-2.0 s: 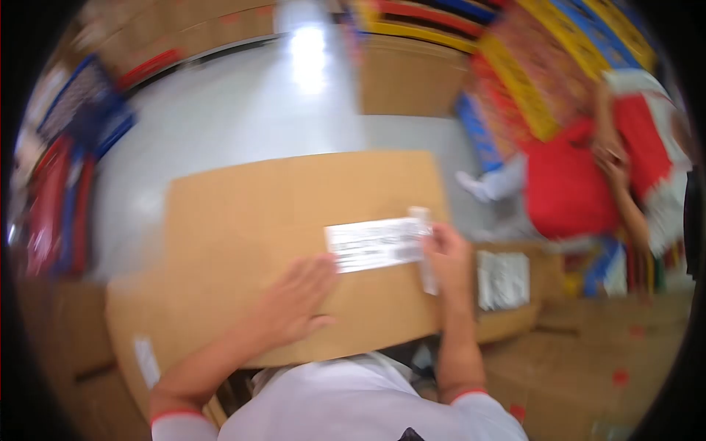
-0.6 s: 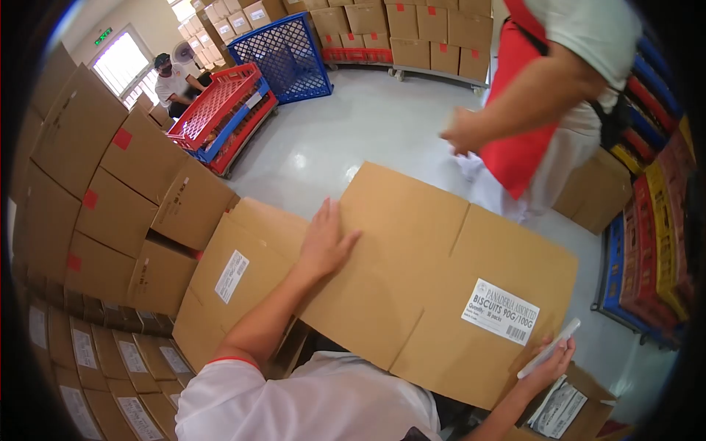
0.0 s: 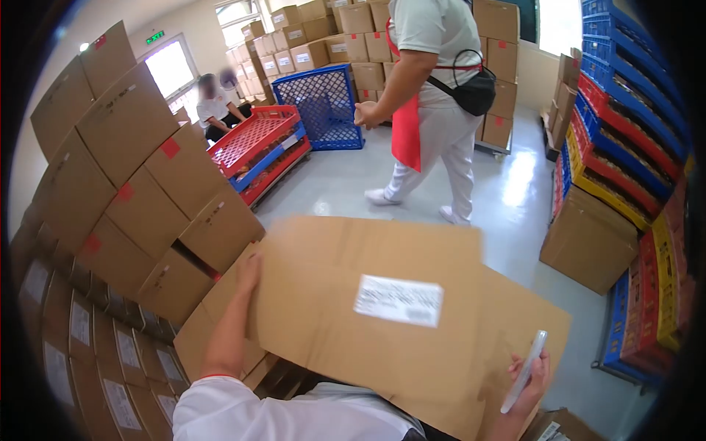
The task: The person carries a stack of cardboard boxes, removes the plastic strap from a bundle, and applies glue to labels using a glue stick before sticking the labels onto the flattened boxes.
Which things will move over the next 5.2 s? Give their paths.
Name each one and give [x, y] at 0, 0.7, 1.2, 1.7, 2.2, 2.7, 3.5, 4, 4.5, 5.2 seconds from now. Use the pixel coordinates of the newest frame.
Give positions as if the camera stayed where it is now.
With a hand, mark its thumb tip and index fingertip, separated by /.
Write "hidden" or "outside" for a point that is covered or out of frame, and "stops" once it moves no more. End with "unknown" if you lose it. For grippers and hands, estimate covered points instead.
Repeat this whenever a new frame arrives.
clear glue stick: [525, 372] [511, 366] [511, 365] [538, 393] outside [556, 432] outside [536, 404] [531, 340] [548, 342]
flattened cardboard box: [364, 300] [251, 314] [313, 289] stops
white biscuit label: hidden hidden hidden hidden hidden outside [574, 429] [506, 364] [499, 360] [497, 358]
left hand: [257, 256]/[257, 254] [189, 352]/[185, 362] [230, 281]/[221, 273] [491, 334]/[508, 316] [488, 343]/[506, 331] [487, 344]/[505, 333] [490, 337]/[514, 326] [470, 354]/[487, 356] [465, 352]/[481, 351] [471, 404]/[502, 378]
right hand: [543, 358]/[537, 345] [525, 352]/[518, 339] [525, 349]/[520, 339] [552, 379]/[547, 364] outside [547, 430]/[561, 430] [576, 432]/[579, 433] [526, 388]/[536, 379] [547, 339]/[530, 331] [547, 339]/[549, 331]

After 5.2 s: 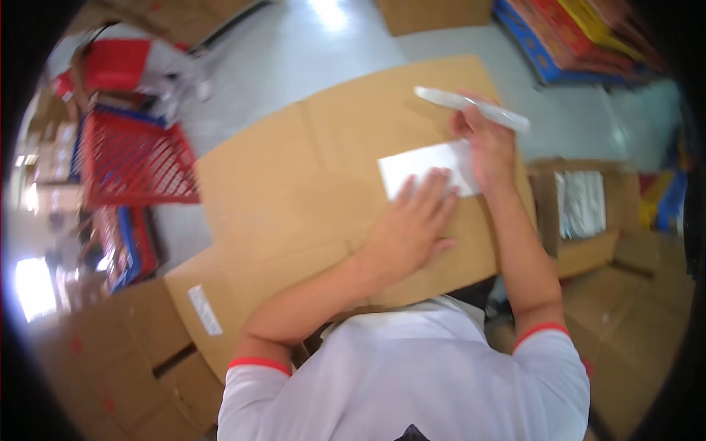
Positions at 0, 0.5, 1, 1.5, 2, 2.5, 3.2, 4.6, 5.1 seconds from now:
clear glue stick: [472, 108] [459, 109] [457, 113] [461, 114] [455, 116] [459, 113] [467, 113] [459, 107] [654, 130]
left hand: [451, 244]/[455, 191] [461, 260]/[467, 199] [457, 254]/[462, 201] [459, 256]/[462, 199] [458, 254]/[467, 207] [456, 253]/[463, 202] [453, 251]/[453, 200] unknown
right hand: [469, 106]/[462, 95] [461, 105]/[445, 102] [463, 110]/[449, 104] [462, 111]/[447, 106] [458, 115]/[444, 109] [461, 110]/[444, 104] [469, 110]/[455, 106] [461, 103]/[449, 101] [659, 148]/[642, 111]

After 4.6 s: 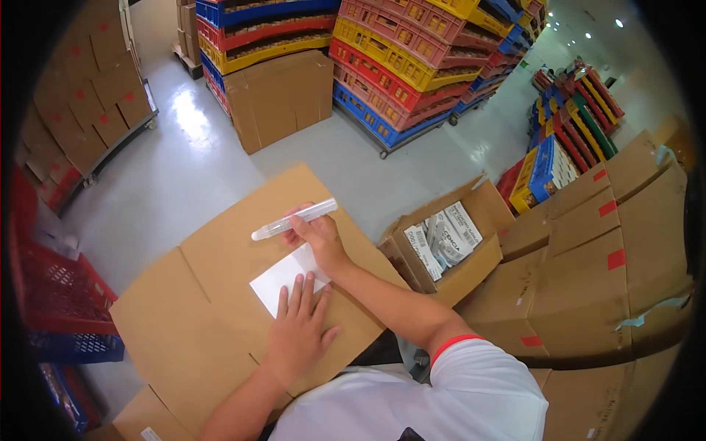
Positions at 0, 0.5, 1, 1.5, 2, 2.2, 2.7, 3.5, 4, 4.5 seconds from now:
clear glue stick: [295, 219] [454, 152] [300, 238] [304, 235] [302, 238] [301, 238] [301, 238] [301, 237] [301, 236] [307, 222]
right hand: [294, 217]/[287, 217] [465, 162]/[438, 145] [305, 229]/[295, 227] [307, 230]/[297, 227] [301, 234]/[293, 231] [301, 235]/[292, 231] [302, 233]/[292, 232] [303, 232]/[292, 233] [303, 232]/[293, 232] [316, 215]/[306, 212]

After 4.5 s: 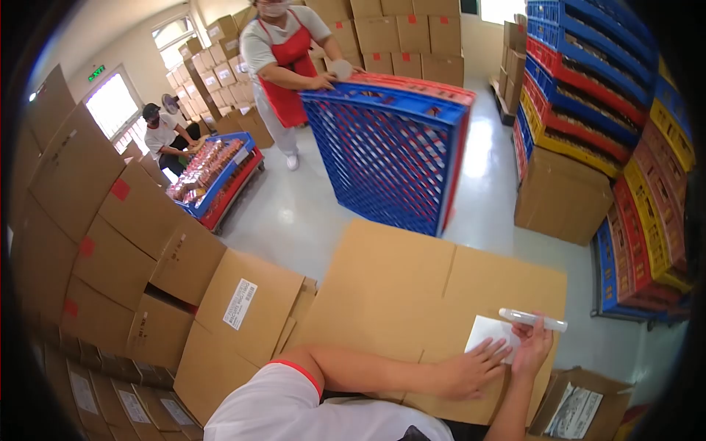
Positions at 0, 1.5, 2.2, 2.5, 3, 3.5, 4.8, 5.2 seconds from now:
clear glue stick: [533, 320] [514, 320] [515, 320] [515, 319] [522, 314] [505, 343] [493, 318] [528, 325]
left hand: [482, 396]/[503, 362] [472, 400]/[495, 372] [471, 400]/[498, 373] [472, 400]/[498, 373] [470, 401]/[496, 370] [470, 398]/[488, 371] [472, 394]/[490, 365] [471, 392]/[493, 364]
right hand: [543, 320]/[538, 313] [517, 317]/[511, 308] [518, 318]/[512, 309] [520, 317]/[512, 308] [533, 315]/[523, 307] [496, 344]/[500, 336] [481, 320]/[485, 314] [520, 324]/[522, 322]

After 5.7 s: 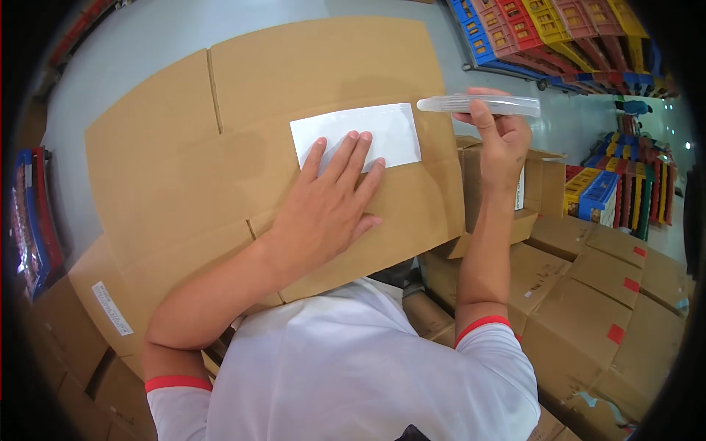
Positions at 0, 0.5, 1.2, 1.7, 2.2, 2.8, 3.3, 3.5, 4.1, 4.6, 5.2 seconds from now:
clear glue stick: [479, 105] [464, 121] [372, 152] [439, 146] [475, 153] [407, 126] [372, 132] [368, 132] [472, 116] [430, 119] [434, 115]
white biscuit label: [356, 139] [356, 139] [356, 139] [356, 139] [373, 140] [196, 43] [183, 51] [188, 55] [361, 132] [356, 142] [353, 144]
left hand: [376, 219]/[381, 164] [358, 195]/[363, 152] [319, 149]/[323, 137] [324, 152]/[325, 138] [341, 159]/[341, 141] [201, 67]/[186, 44] [128, 85]/[140, 44] [120, 92]/[137, 45] [288, 145]/[278, 145] [293, 156]/[284, 153] [292, 165]/[302, 124]
right hand: [471, 99]/[469, 92] [447, 123]/[450, 115] [351, 163]/[354, 152] [420, 151]/[420, 144] [462, 152]/[465, 144] [391, 113]/[381, 100] [341, 97]/[329, 99] [322, 98]/[319, 101] [434, 120]/[439, 122] [414, 126]/[420, 120] [424, 119]/[441, 98]

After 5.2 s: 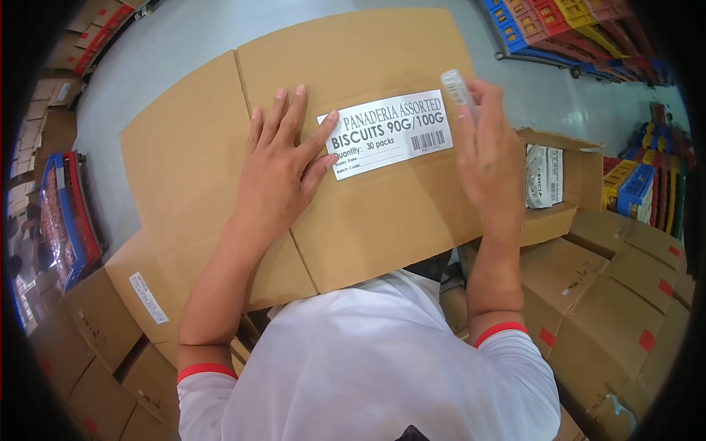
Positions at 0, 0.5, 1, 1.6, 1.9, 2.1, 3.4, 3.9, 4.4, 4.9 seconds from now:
clear glue stick: [463, 101] [322, 130] [464, 128] [489, 134] [504, 136] [488, 135] [490, 137] [498, 133] [508, 155] [482, 166]
flattened cardboard box: [300, 163] [300, 163] [300, 163] [300, 163] [300, 163] [300, 163] [271, 167] [283, 174] [261, 167] [262, 165]
white biscuit label: [386, 135] [385, 133] [385, 133] [385, 133] [385, 133] [385, 133] [358, 140] [384, 137] [385, 141] [366, 151]
left hand: [326, 156]/[333, 115] [271, 115]/[270, 74] [318, 153]/[323, 109] [413, 169]/[410, 98] [451, 229]/[474, 171] [315, 214]/[309, 161] [124, 206]/[115, 205] [107, 242]/[130, 201] [98, 243]/[113, 185] [87, 241]/[97, 173]
right hand: [454, 106]/[469, 84] [332, 146]/[336, 127] [457, 114]/[469, 107] [503, 110]/[491, 98] [524, 117]/[511, 99] [503, 114]/[498, 103] [500, 110]/[485, 98] [510, 108]/[492, 97] [528, 138]/[509, 113] [495, 145]/[482, 132]

